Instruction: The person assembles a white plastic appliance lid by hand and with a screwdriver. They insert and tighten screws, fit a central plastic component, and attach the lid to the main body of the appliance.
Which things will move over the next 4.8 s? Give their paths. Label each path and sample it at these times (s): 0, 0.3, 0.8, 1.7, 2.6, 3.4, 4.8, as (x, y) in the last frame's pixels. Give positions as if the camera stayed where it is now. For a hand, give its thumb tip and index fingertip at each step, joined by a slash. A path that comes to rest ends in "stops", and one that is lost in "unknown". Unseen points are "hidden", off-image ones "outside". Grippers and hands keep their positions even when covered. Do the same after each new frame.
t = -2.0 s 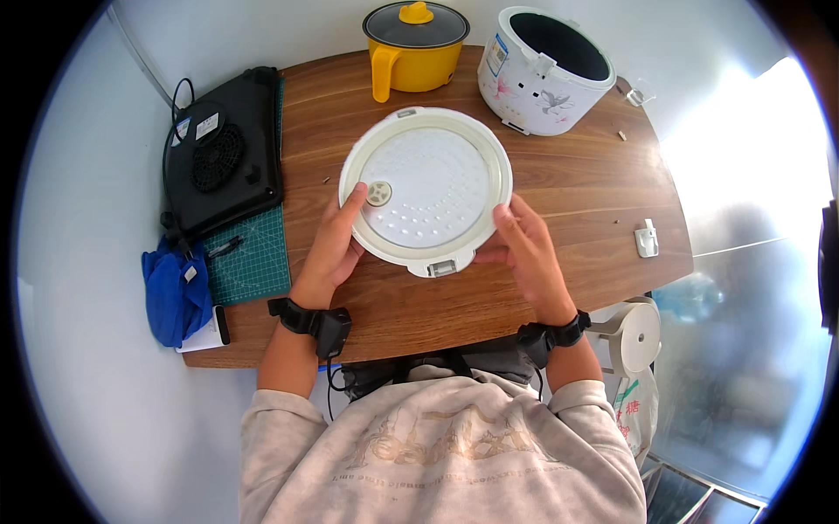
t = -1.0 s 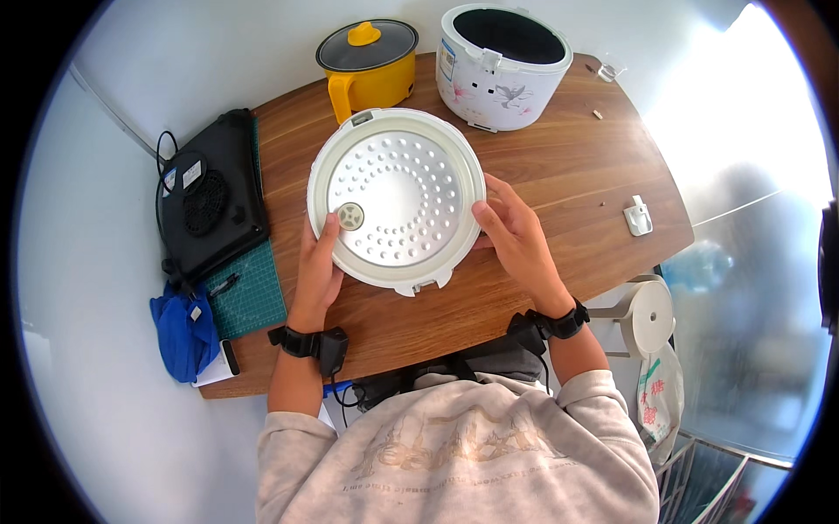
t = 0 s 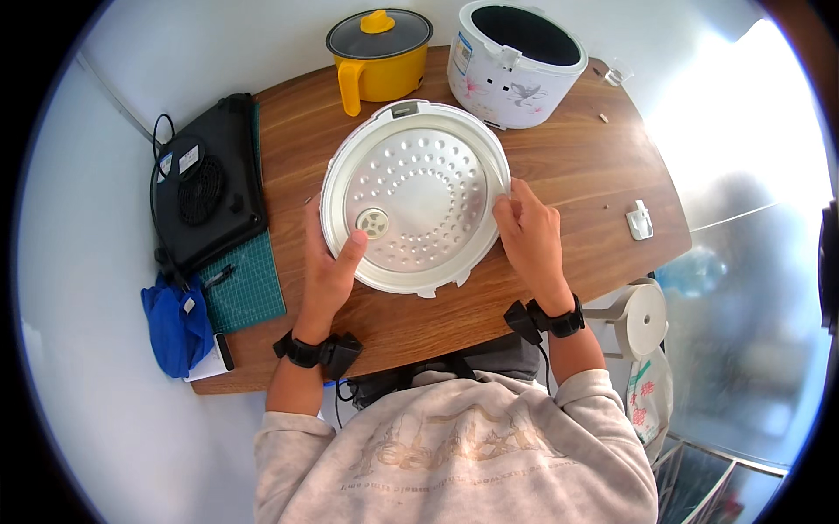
white round rice cooker lid: (414, 196) (414, 196) (416, 205) (418, 209) (423, 214) (422, 217) (388, 120)
left hand: (364, 231)/(338, 187) (367, 236)/(338, 187) (372, 254)/(340, 193) (379, 255)/(346, 193) (384, 260)/(353, 196) (379, 256)/(351, 196) (353, 183)/(356, 160)
right hand: (501, 199)/(500, 187) (493, 196)/(496, 187) (503, 198)/(498, 190) (498, 202)/(496, 177) (493, 199)/(495, 191) (491, 203)/(499, 199) (442, 137)/(426, 155)

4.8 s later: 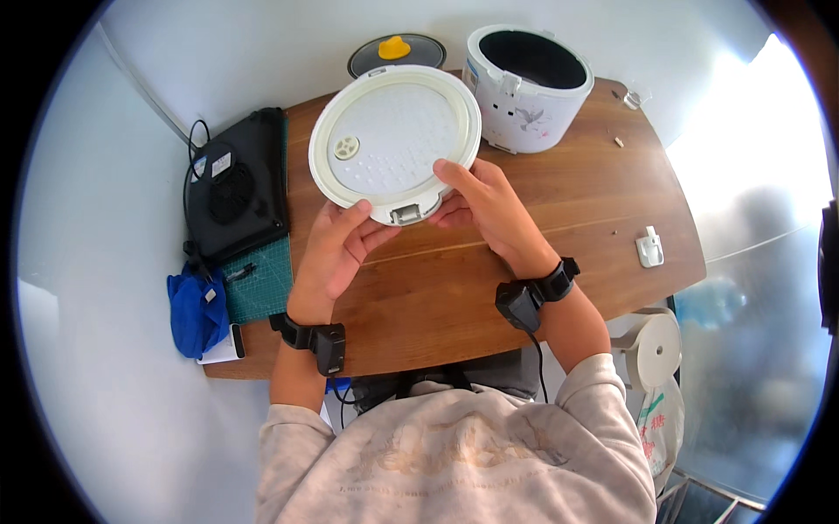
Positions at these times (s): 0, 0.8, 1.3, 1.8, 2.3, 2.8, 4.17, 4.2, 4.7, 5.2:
white round rice cooker lid: (395, 144) (340, 99) (348, 137) (350, 169) (347, 165) (404, 216) (460, 313) (460, 316) (453, 225) (556, 33)
left hand: (360, 199)/(369, 179) (333, 185)/(322, 149) (304, 217)/(291, 183) (263, 233)/(285, 199) (265, 236)/(282, 203) (322, 272)/(340, 249) (450, 271)/(465, 193) (448, 267)/(468, 189) (497, 263)/(556, 245) (533, 219)/(538, 223)
right hand: (440, 161)/(430, 177) (417, 95)/(415, 72) (447, 94)/(434, 76) (434, 103)/(419, 112) (444, 86)/(407, 101) (496, 171)/(465, 123) (542, 317)/(514, 285) (544, 323)/(513, 287) (550, 242)/(509, 211) (603, 22)/outside

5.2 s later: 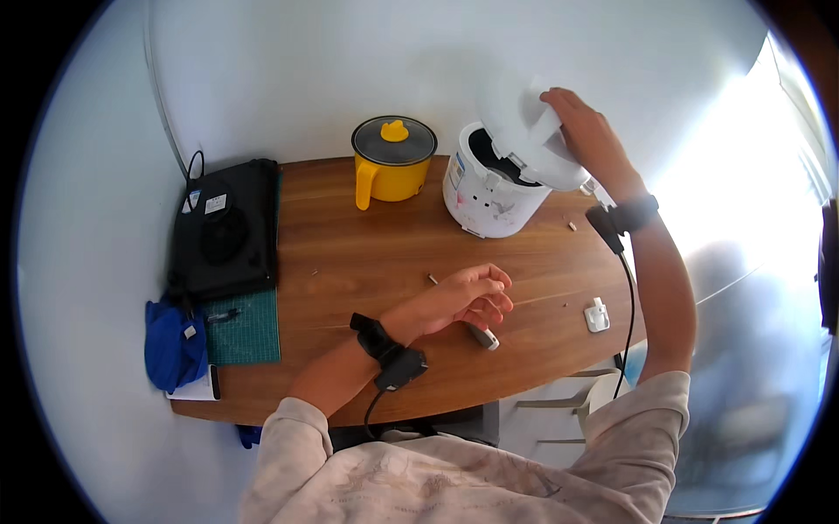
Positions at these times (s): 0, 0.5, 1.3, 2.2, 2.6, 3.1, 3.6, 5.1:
white round rice cooker lid: (531, 132) (516, 136) (509, 152) (489, 169) stops
white floral rice cooker body: (496, 183) (496, 183) (497, 187) (481, 211) stops
small white plastic hinge cover: (596, 316) (596, 316) (596, 316) (596, 316) (596, 316) (596, 316) (596, 300) (531, 247)
left hand: (502, 286)/(505, 289) (489, 276)/(495, 282) (485, 274)/(491, 279) (386, 200)/(400, 198) (272, 287)/(276, 285) (331, 338)/(333, 331) (366, 313)/(368, 303) (488, 242)/(516, 190)
right hand: (569, 123)/(547, 98) (539, 123)/(522, 109) (535, 143)/(515, 130) (533, 156)/(497, 127) (573, 261)/(569, 241) (605, 305)/(614, 292) (588, 304)/(604, 287) (515, 252)/(545, 232)

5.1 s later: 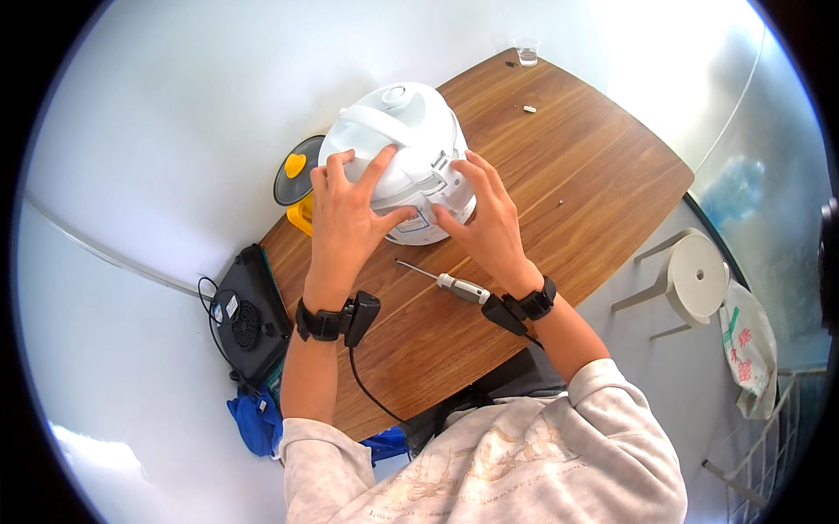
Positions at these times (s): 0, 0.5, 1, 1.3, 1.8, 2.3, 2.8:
left hand: (409, 214)/(392, 151) (414, 211)/(394, 150) (445, 159)/(440, 133) (447, 170)/(448, 151) (436, 170)/(448, 152) (434, 168)/(431, 155) (417, 185)/(420, 154)
right hand: (438, 208)/(455, 166) (437, 208)/(453, 170) (466, 221)/(459, 164) (550, 211)/(552, 181) (561, 203)/(560, 196) (564, 201)/(559, 201) (568, 196)/(568, 192)

